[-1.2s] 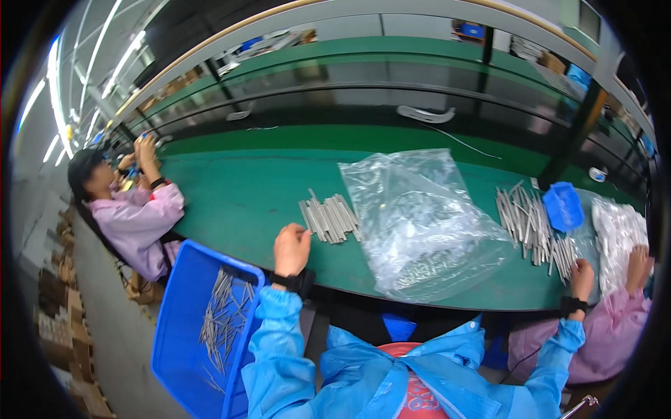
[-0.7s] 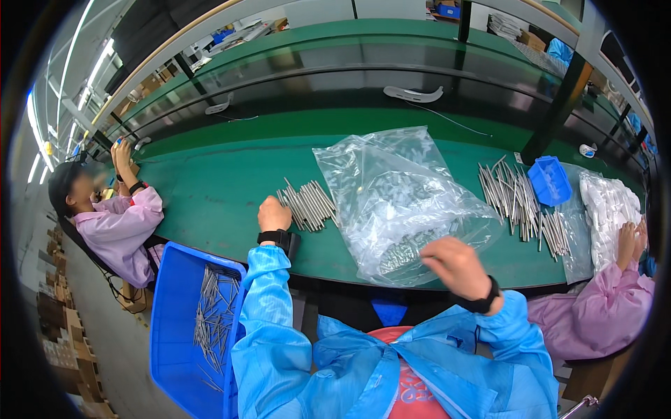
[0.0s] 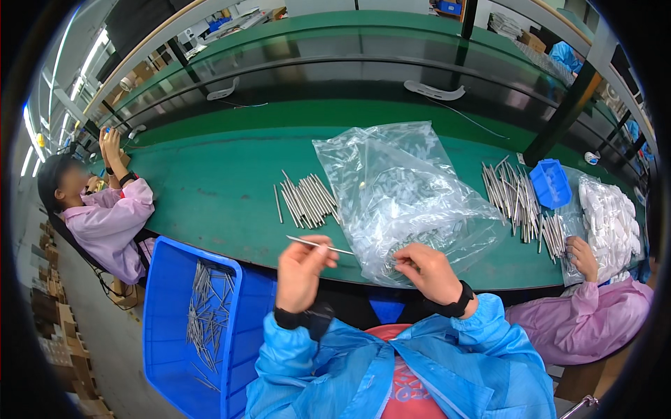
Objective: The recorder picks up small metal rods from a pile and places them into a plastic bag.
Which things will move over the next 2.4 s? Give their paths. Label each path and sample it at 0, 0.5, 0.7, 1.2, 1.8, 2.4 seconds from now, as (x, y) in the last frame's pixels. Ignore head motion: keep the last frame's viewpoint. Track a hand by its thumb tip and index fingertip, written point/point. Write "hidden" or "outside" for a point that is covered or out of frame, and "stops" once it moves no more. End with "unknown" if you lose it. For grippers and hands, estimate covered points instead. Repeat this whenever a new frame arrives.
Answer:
thin metal rod: (320, 245) (370, 270) (370, 274) (373, 277) (337, 269) (397, 280)
left hand: (323, 245)/(327, 237) (368, 270)/(375, 263) (370, 272)/(373, 267) (373, 275)/(377, 272) (345, 274)/(354, 269) (386, 289)/(390, 278)
right hand: (399, 267)/(400, 262) (405, 281)/(407, 273) (404, 281)/(407, 273) (404, 285)/(403, 276) (386, 260)/(392, 258) (417, 273)/(415, 264)

